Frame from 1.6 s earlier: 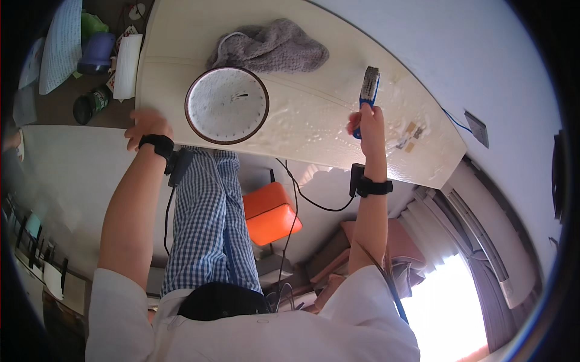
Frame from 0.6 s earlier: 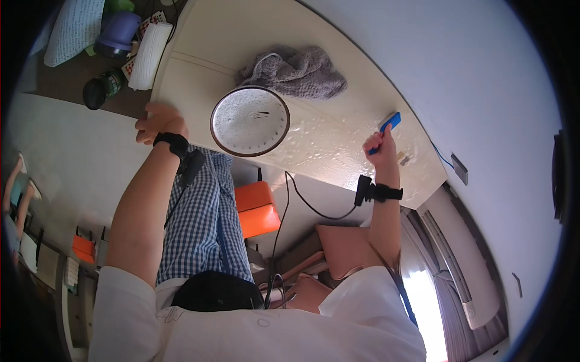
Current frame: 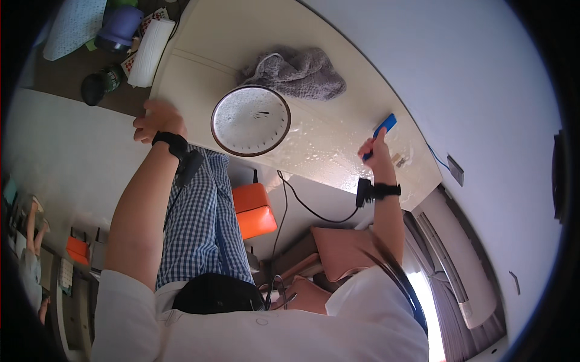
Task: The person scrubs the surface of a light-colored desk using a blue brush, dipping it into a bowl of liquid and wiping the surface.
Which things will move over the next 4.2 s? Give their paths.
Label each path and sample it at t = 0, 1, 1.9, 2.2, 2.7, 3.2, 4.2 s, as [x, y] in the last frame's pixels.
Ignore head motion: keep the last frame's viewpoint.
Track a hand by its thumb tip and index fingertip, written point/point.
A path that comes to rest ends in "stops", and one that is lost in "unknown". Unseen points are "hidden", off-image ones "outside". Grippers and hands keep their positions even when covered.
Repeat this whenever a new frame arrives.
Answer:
blue scrub brush: [381, 135] [388, 142] [383, 141] [384, 140] [385, 140] [392, 132] [395, 131]
left hand: [150, 105]/[145, 122] [153, 100]/[146, 118] [144, 100]/[139, 119] [149, 100]/[139, 117] [151, 101]/[141, 117] [156, 102]/[145, 110] [151, 104]/[139, 115]
right hand: [391, 129]/[378, 144] [392, 138]/[379, 146] [385, 134]/[384, 138] [384, 138]/[387, 139] [391, 131]/[383, 150] [387, 136]/[384, 153] [396, 132]/[392, 152]

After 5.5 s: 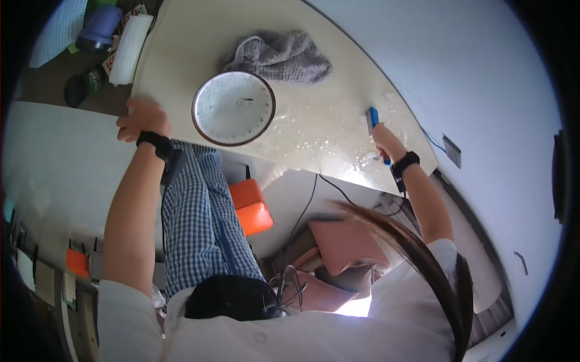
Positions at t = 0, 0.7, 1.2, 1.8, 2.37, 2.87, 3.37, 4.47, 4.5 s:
blue scrub brush: [375, 129] [365, 129] [383, 166] [402, 202] [358, 170] [345, 157] [349, 149] [374, 136] [378, 134]
left hand: [140, 106]/[127, 118] [124, 95]/[123, 100] [37, 201]/[43, 208] [59, 292]/[68, 282] outside [416, 318]/[416, 313] [426, 306]/[421, 304] [408, 308]/[423, 319] [407, 305]/[423, 316]
right hand: [376, 118]/[375, 138] [367, 112]/[352, 124] [387, 163]/[367, 169] [402, 199]/[384, 205] [356, 167]/[346, 171] [344, 158]/[336, 162] [346, 151]/[339, 156] [375, 135]/[363, 143] [380, 132]/[366, 138]

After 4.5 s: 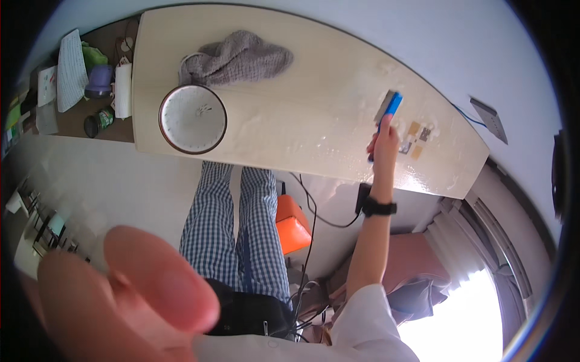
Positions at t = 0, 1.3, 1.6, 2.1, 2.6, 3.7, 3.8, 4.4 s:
blue scrub brush: [386, 120] [391, 99] [388, 105] [380, 74] [382, 66] [338, 52] [339, 52] [343, 71]
right hand: [386, 116]/[374, 130] [387, 91]/[388, 112] [385, 107]/[385, 117] [380, 72]/[381, 96] [377, 67]/[388, 80] [332, 57]/[336, 34] [333, 56]/[343, 40] [343, 66]/[341, 90]

